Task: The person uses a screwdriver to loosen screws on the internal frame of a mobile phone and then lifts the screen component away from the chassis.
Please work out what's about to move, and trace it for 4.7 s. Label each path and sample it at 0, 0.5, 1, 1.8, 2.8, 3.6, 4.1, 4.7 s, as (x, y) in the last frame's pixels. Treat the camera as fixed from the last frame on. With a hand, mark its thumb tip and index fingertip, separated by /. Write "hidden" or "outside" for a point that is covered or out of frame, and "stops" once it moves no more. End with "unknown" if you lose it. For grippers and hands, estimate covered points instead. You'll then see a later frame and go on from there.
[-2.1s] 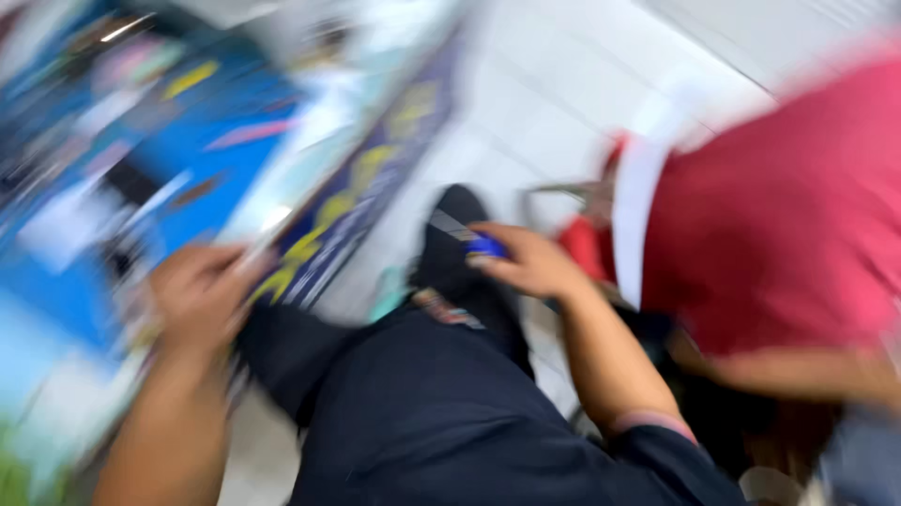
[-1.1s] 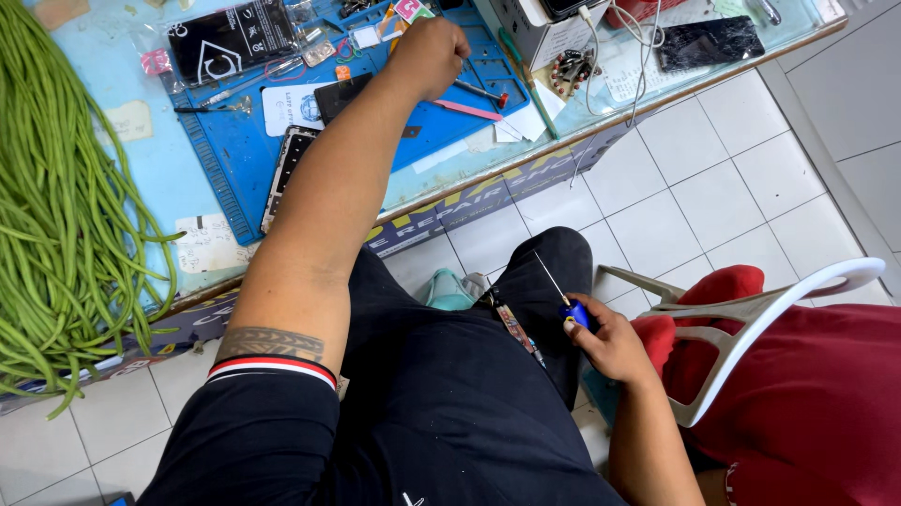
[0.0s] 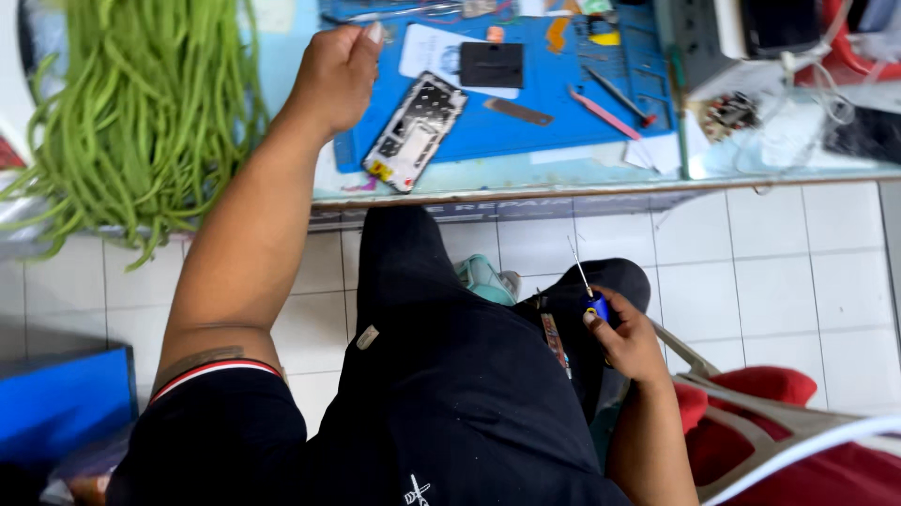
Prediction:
blue-handled screwdriver: (594, 302) (591, 295) (583, 276) (567, 213) (568, 201) (564, 192) (558, 191) (574, 179)
black and silver phone chassis: (415, 132) (415, 132) (418, 130) (443, 142) (452, 146) (452, 143) stops
left hand: (380, 33)/(376, 66) (314, 40)/(310, 22) (420, 186)/(380, 127) (406, 184)/(410, 114) (407, 180)/(421, 117) (408, 177)/(417, 116) stops
right hand: (588, 317)/(588, 292) (585, 310)/(585, 285) (577, 291)/(578, 263) (561, 228)/(575, 196) (567, 217)/(575, 181) (565, 206)/(567, 172) (559, 205)/(560, 172) (579, 191)/(578, 159)

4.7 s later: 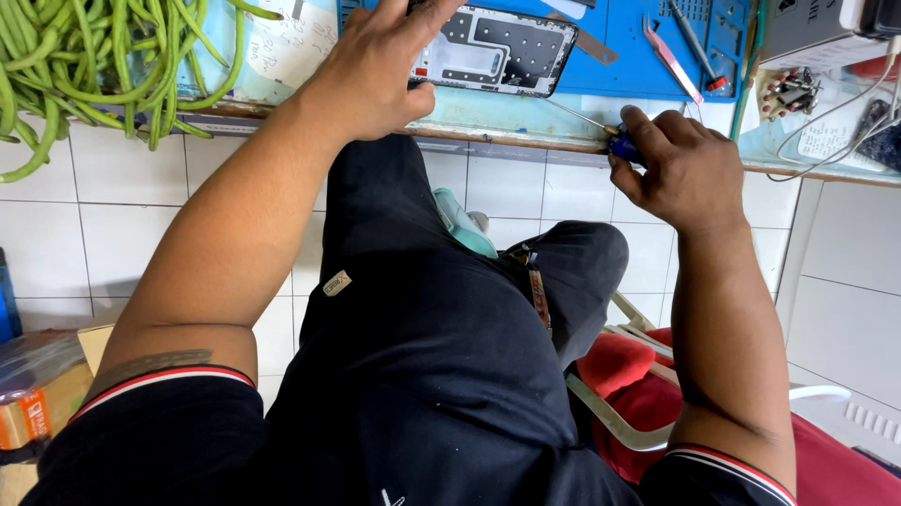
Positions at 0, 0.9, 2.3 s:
blue-handled screwdriver: (618, 139) (615, 127) (575, 122)
right hand: (618, 155)/(631, 116) (623, 145)/(626, 102) (584, 136)/(587, 97)

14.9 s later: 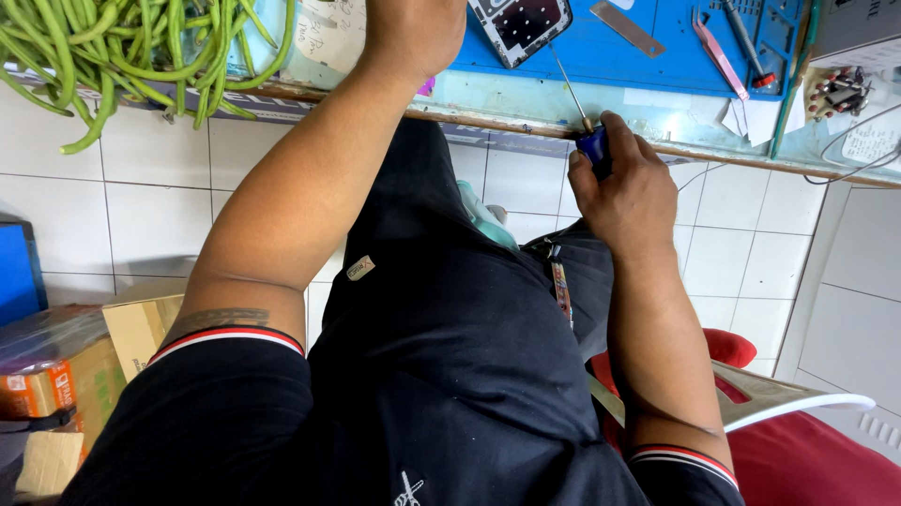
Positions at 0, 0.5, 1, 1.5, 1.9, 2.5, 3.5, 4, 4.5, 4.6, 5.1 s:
blue-handled screwdriver: (591, 136) (586, 141) (591, 140) (590, 144) (582, 168) (581, 176) (574, 174) (575, 172) (581, 170) (574, 169) (571, 172)
black and silver phone chassis: hidden hidden hidden (514, 13) (457, 42) (488, 94) (498, 95) (500, 95) (502, 103) stops
right hand: (575, 153)/(608, 113) (571, 159)/(603, 117) (576, 157)/(608, 118) (575, 160)/(602, 121) (571, 186)/(593, 153) (568, 190)/(592, 158) (561, 190)/(588, 159) (560, 188)/(588, 156) (565, 180)/(592, 150) (561, 184)/(589, 152) (557, 187)/(586, 155)

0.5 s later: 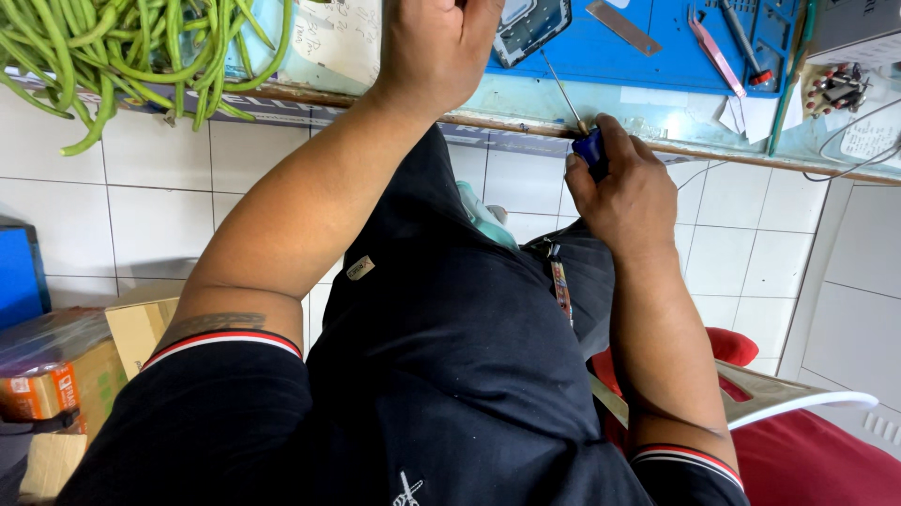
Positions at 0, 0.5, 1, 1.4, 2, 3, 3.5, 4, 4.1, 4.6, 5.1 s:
blue-handled screwdriver: (587, 139) (592, 138) (591, 142) (583, 166) (582, 174) (575, 173) (576, 170) (582, 168) (575, 168) (573, 170) (580, 174)
black and silver phone chassis: hidden hidden (513, 11) (457, 40) (488, 92) (498, 93) stops
right hand: (572, 157)/(604, 115) (577, 155)/(609, 115) (576, 158)/(603, 119) (572, 185)/(594, 151) (569, 188)/(593, 156) (562, 188)/(589, 157) (561, 186)/(589, 154) (566, 179)/(593, 148) (562, 182)/(590, 150) (558, 185)/(587, 154) (564, 188)/(593, 157)

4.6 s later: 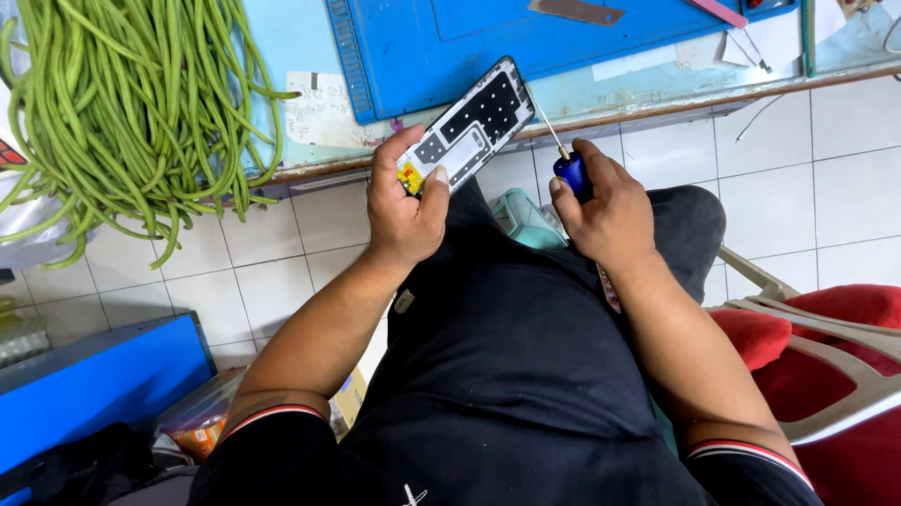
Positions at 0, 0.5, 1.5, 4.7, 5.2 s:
blue-handled screwdriver: (566, 162) (575, 163) (568, 213) (543, 172) (523, 179)
black and silver phone chassis: (465, 129) (463, 127) (464, 148) hidden hidden
left hand: (437, 171)/(419, 131) (435, 171)/(416, 129) (437, 173)/(436, 119) unknown
right hand: (555, 181)/(577, 141) (563, 182)/(585, 142) (562, 231)/(567, 202) (533, 185)/(547, 166) (514, 188)/(516, 192)

